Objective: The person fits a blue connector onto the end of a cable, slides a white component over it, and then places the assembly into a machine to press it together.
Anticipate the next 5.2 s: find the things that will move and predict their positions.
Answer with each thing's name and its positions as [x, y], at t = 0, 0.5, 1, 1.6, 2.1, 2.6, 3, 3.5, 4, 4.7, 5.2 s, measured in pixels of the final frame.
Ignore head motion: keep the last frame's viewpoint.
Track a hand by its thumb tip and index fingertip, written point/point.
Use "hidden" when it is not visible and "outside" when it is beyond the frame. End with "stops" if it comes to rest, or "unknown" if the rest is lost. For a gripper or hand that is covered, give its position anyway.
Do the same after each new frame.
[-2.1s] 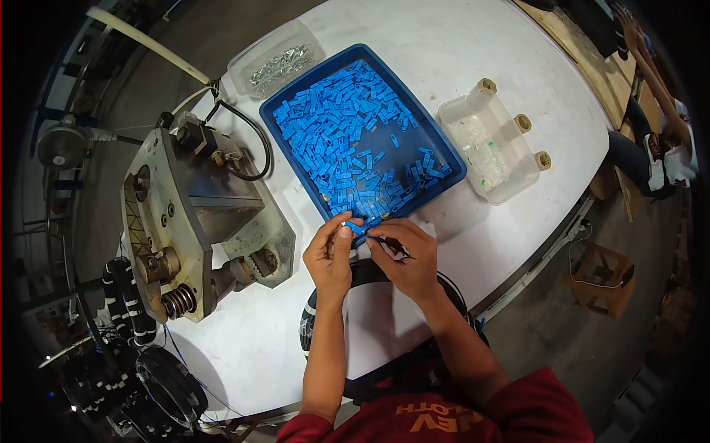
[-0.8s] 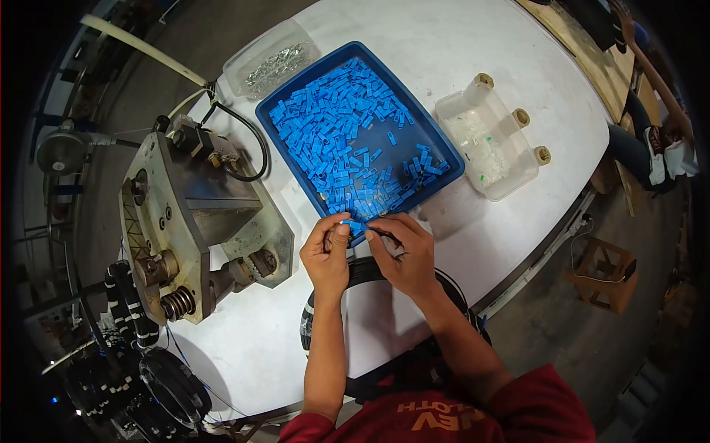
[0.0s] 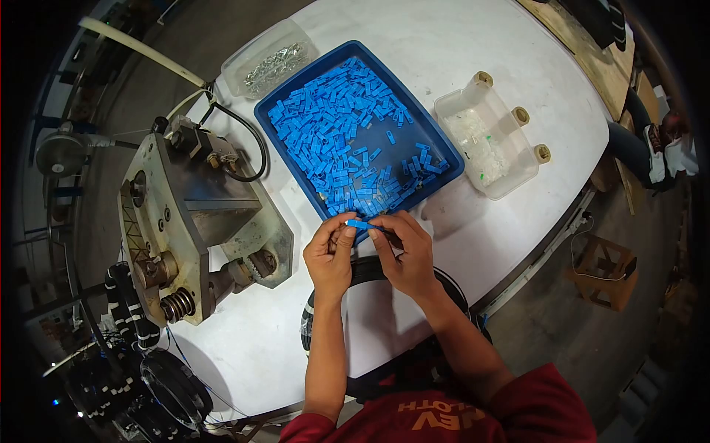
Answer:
blue connector: [357, 224] [356, 224] [356, 225] [360, 227] [359, 231] [372, 243] [435, 235] [490, 212] [480, 206] stops
coiled black cable: [369, 269] [369, 270] [369, 269] [370, 269] [369, 269] [383, 272] [434, 260] [474, 237] [484, 237] stops
left hand: [351, 225]/[350, 215] [349, 225]/[348, 215] [350, 226]/[349, 215] [354, 228]/[354, 219] [361, 231]/[359, 225] [376, 245]/[371, 236] [443, 240]/[439, 229] [497, 219]/[495, 204] [486, 209]/[484, 199] [482, 212]/[478, 199] [482, 211]/[478, 199]
right hand: [372, 233]/[374, 223] [369, 233]/[372, 225] [372, 234]/[373, 225] [372, 232]/[375, 225] [373, 235]/[375, 228] [384, 248]/[387, 240] [436, 243]/[439, 232] [489, 221]/[495, 214] [515, 182]/[522, 167] [482, 160]/[468, 138] [493, 174]/[482, 165]

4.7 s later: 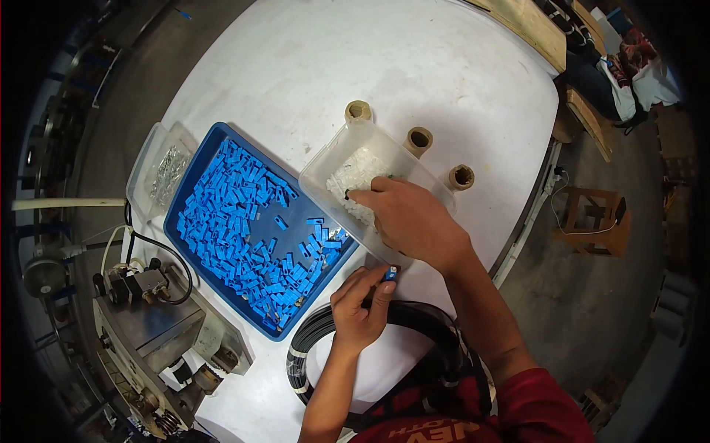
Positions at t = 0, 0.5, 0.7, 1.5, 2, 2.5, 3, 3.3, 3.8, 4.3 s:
blue connector: [390, 275] [391, 272] [394, 276] [384, 271] [375, 275] [376, 276] [378, 284] stops
small translucent white cap: hidden hidden hidden [380, 229] [378, 261] [377, 265] [377, 274] [374, 274] stops
left hand: [393, 282]/[385, 267] [393, 280]/[386, 266] [393, 283]/[391, 266] [380, 280]/[382, 266] [382, 281]/[378, 269] [382, 283]/[378, 269] [384, 286]/[372, 262] [386, 286]/[372, 259] [384, 286]/[366, 259] [381, 285]/[366, 259]
right hand: [383, 216]/[358, 196] [402, 224]/[386, 218] [407, 223]/[393, 216] [391, 236]/[387, 228] [386, 269]/[380, 259] [384, 271]/[378, 262] [383, 277]/[375, 270] [381, 279]/[373, 271] stops

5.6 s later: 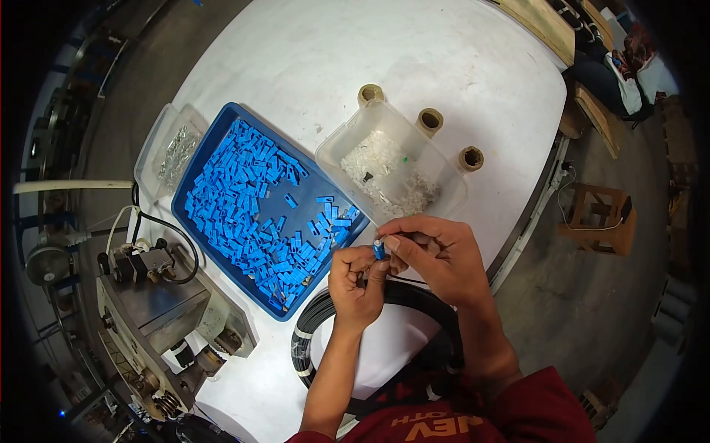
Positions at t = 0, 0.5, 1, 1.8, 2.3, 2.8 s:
blue connector: [379, 251] [383, 249] [386, 250] [372, 246] [376, 250] [352, 250]
coiled black cable: [393, 292] [393, 292] [393, 292] [389, 294] [390, 294] [380, 302]
small translucent white cap: [378, 241] [387, 238] [390, 240] [370, 238] [373, 240] [346, 241]
left hand: [386, 260]/[368, 254] [381, 260]/[375, 256] [384, 262]/[378, 259] [377, 262]/[368, 262] [379, 262]/[369, 263] [357, 261]/[350, 257]
right hand: [394, 241]/[382, 231] [402, 239]/[389, 228] [405, 243]/[391, 232] [384, 255]/[372, 224] [393, 261]/[376, 232] [385, 300]/[382, 270]

